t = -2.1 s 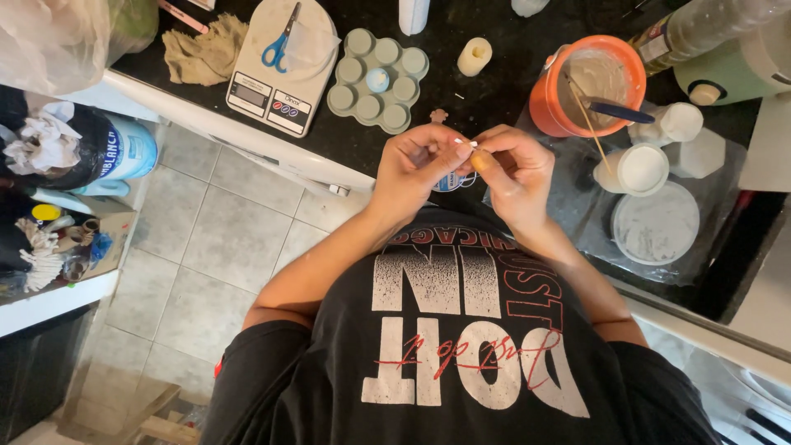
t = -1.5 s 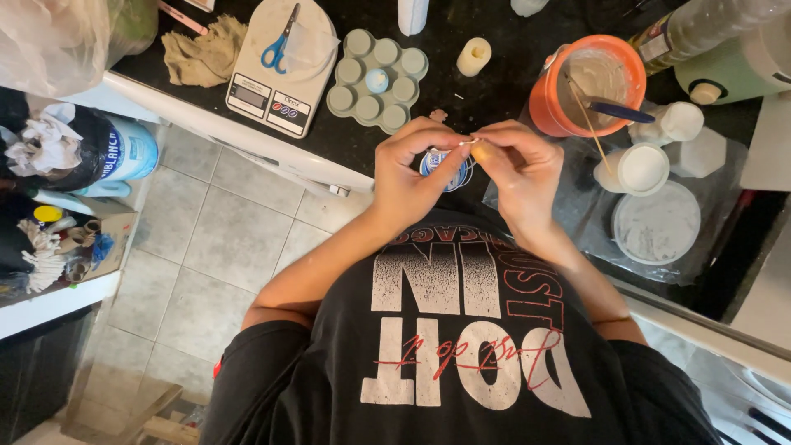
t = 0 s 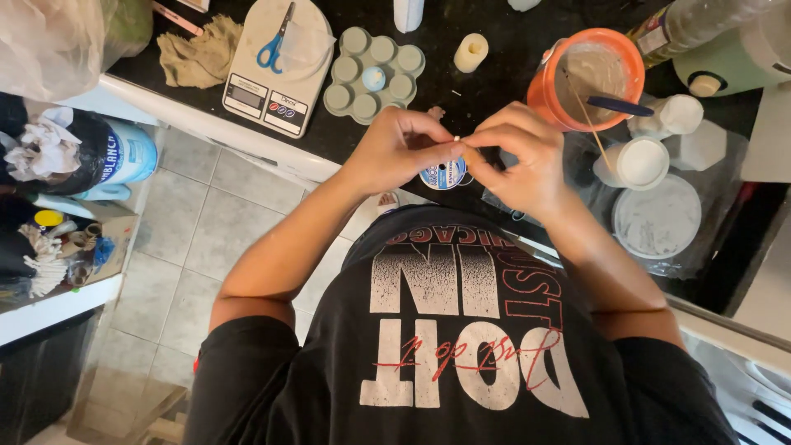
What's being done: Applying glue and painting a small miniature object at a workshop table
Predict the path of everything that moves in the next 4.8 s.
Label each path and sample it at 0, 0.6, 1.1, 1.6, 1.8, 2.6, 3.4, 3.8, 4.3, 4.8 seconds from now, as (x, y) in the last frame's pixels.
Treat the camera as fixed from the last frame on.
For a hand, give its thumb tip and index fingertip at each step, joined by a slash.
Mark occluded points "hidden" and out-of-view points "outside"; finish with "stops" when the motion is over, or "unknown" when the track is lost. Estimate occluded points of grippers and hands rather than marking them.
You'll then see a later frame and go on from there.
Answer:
small white ribbon bow: (456, 140) (447, 137) (420, 142) (424, 151) (424, 153) (423, 148) (429, 145) (428, 146) (473, 110) (501, 82)
black wick trimmer scissors: hidden (519, 160) (509, 185) (478, 205) (464, 206) (455, 196) (457, 193) (453, 199) (551, 81) (516, 84)
left hand: (463, 154)/(463, 147) (443, 147)/(442, 136) (422, 147)/(418, 137) (426, 155)/(421, 143) (424, 159)/(420, 147) (421, 149)/(407, 144) (426, 147)/(410, 144) (425, 148)/(410, 144) (472, 111)/(447, 90) (502, 87)/(471, 60)
right hand: (460, 143)/(463, 142) (496, 141)/(504, 130) (515, 215)/(521, 195) (503, 236)/(491, 228) (486, 233)/(475, 226) (471, 223)/(462, 218) (470, 226)/(464, 222) (464, 229)/(463, 228) (487, 146)/(505, 129) (494, 116)/(533, 96)

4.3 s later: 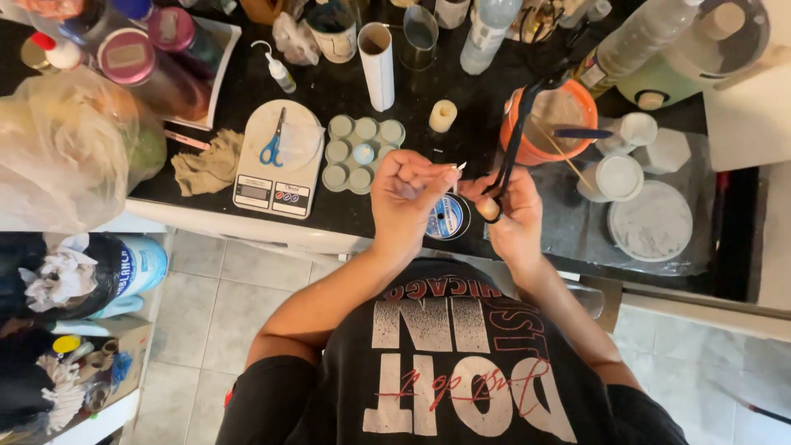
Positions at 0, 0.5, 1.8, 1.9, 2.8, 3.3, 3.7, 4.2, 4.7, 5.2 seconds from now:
small white ribbon bow: (456, 172) (481, 153) (449, 155) (454, 152) (440, 147) (442, 148) (457, 143) (456, 135) (408, 189) (404, 222)
black wick trimmer scissors: (514, 136) (508, 162) (554, 258) (542, 253) (524, 205) (526, 205) (534, 200) (528, 194) (514, 181) (500, 176)
left hand: (455, 173)/(431, 160) (476, 152)/(446, 137) (445, 153)/(443, 154) (450, 150)/(449, 153) (448, 164)/(445, 162) (451, 165)/(447, 163) (466, 162)/(460, 159) (456, 149)/(452, 147) (407, 202)/(404, 197) (410, 235)/(409, 229)
right hand: (476, 197)/(487, 180) (475, 174)/(503, 151) (594, 298)/(545, 240) (573, 294)/(543, 237) (569, 262)/(549, 231) (563, 261)/(556, 238) (564, 260)/(565, 243) (528, 235)/(540, 226) (518, 219)/(522, 207) (424, 181)/(428, 176)

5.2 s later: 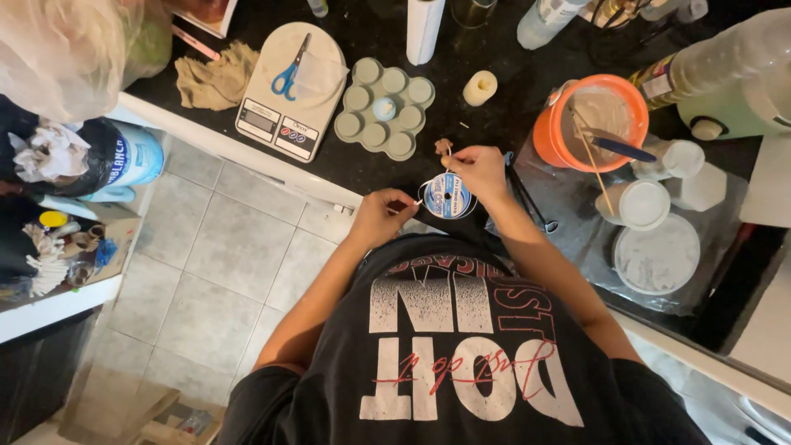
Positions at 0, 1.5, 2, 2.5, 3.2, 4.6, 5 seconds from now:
small white ribbon bow: (414, 204) (433, 186) (433, 186) (433, 186) hidden (437, 184) (447, 183)
ribbon spool with blue label: (447, 195) (484, 187) stops
small white glue bottle: (319, 6) (319, 6) (339, 23) (485, 192) (481, 214) (536, 212) (518, 199)
glue cap with curved strap: outside outside outside (432, 162) hidden (423, 150) (423, 150)
left hand: (416, 214)/(416, 207) (387, 96)/(383, 89) (317, 7)/outside (423, 168)/(423, 163) (469, 212)/(469, 207) (434, 189)/(433, 180) (450, 192)/(445, 189)
right hand: (444, 158)/(450, 154) (456, 212)/(457, 206) (463, 199)/(464, 197) (483, 206)/(486, 187) (471, 228)/(484, 199) (515, 213)/(541, 195) (501, 211)/(513, 194)

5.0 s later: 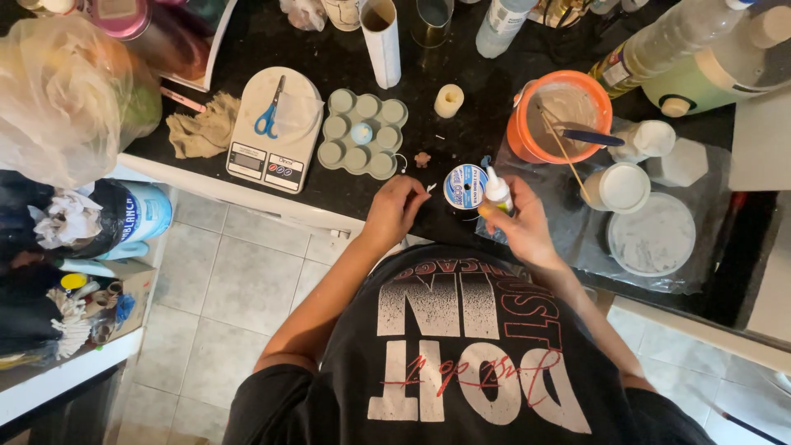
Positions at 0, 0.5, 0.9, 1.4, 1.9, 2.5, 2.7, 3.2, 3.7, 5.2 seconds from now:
small white ribbon bow: (430, 189) (448, 213) (449, 217) (415, 190) (415, 185) stops
small white glue bottle: (497, 194) (489, 187) (480, 188) (465, 163) (453, 149) stops
white cardboard tube: (382, 42) (382, 42) (382, 42) (382, 42) (382, 42) (382, 42) (382, 42) (383, 31) (343, 22) (345, 31)
small black paint jar: (630, 9) (630, 9) (630, 9) (630, 9) (630, 9) (630, 9) (630, 9) (630, 9) hidden (391, 220)
gray paint jar lid: (638, 0) (638, 0) (638, 0) (638, 0) (638, 0) (638, 0) (638, 0) (638, 0) hidden (398, 211)
left hand: (431, 196)/(426, 194) (446, 221)/(439, 203) (443, 233)/(449, 235) (412, 194)/(413, 193) (412, 192)/(414, 187) (406, 185)/(401, 188) (396, 181)/(394, 181) (404, 58)/(370, 29) (368, 56)/(319, 16) (415, 231)/(404, 229)
right hand: (482, 208)/(491, 190) (458, 207)/(456, 197) (457, 213)/(455, 214) (453, 174)/(462, 152) (443, 158)/(454, 132) (469, 186)/(471, 167) (462, 153)/(466, 133) (572, 57)/(591, 24) (612, 19)/outside (400, 244)/(394, 195)

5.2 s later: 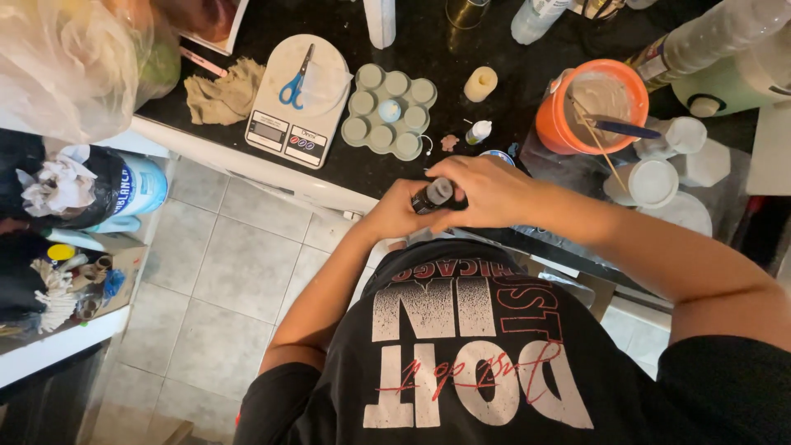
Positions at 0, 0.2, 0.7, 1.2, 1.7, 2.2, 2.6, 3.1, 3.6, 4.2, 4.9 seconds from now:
small black paint jar: (424, 201) (426, 200) (425, 200) (421, 191) stops
gray paint jar lid: (440, 190) (445, 190) (447, 189) (459, 180) (447, 186) (447, 186) (447, 186) (447, 186) (447, 186) (465, 193) (504, 209)
long thin paintbrush: hidden hidden hidden hidden hidden hidden hidden hidden hidden (632, 173) (707, 243)
left hand: (451, 213)/(439, 210) (445, 206)/(439, 199) (443, 208)/(437, 199) (434, 195)/(429, 176) (408, 196)/(389, 163) (374, 156)/(377, 174) (379, 157)/(379, 176) (379, 156)/(382, 174) (370, 159)/(376, 180) (460, 190)/(460, 168) (510, 219)/(512, 191)
right hand: (438, 225)/(434, 174) (437, 207)/(436, 181) (435, 203)/(437, 172) (456, 191)/(451, 168) (453, 190)/(455, 154) outside outside outside unknown

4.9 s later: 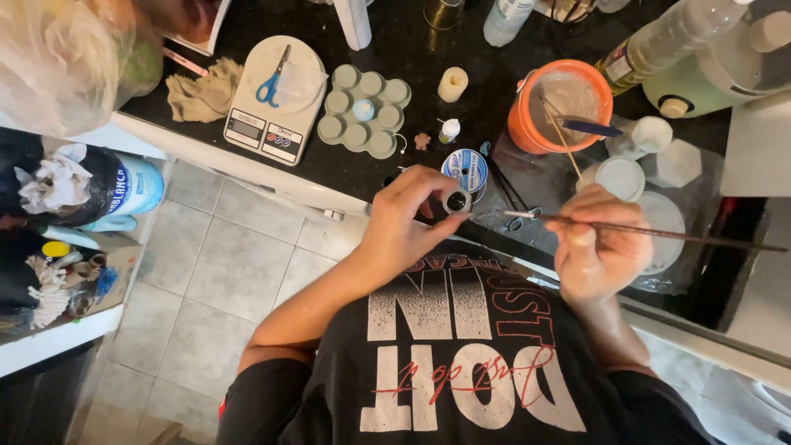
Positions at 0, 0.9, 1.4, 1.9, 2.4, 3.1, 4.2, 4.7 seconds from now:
gray paint jar lid: (456, 200) (457, 217) (441, 203) (349, 170) hidden hidden (314, 171) (314, 171)
long thin paintbrush: (643, 230) (577, 270) (605, 197) (610, 174) (616, 179) (569, 169) (536, 199) (546, 200)
miniature brown teddy bear: (421, 141) (421, 141) (421, 141) (421, 141) (421, 141) (435, 130) (469, 196) (478, 195)
left hand: (463, 211)/(461, 182) (464, 225)/(464, 198) (447, 210)/(442, 185) (362, 173)/(348, 160) (417, 155)/(419, 126) (442, 147)/(441, 113) (438, 195)/(440, 174) (453, 198)/(453, 173)
right hand: (578, 219)/(580, 213) (501, 242)/(517, 236) (587, 197)/(574, 201) (593, 169)/(589, 179) (598, 170)/(593, 180) (541, 189)/(546, 182) (454, 210)/(504, 194) (466, 209)/(513, 192)

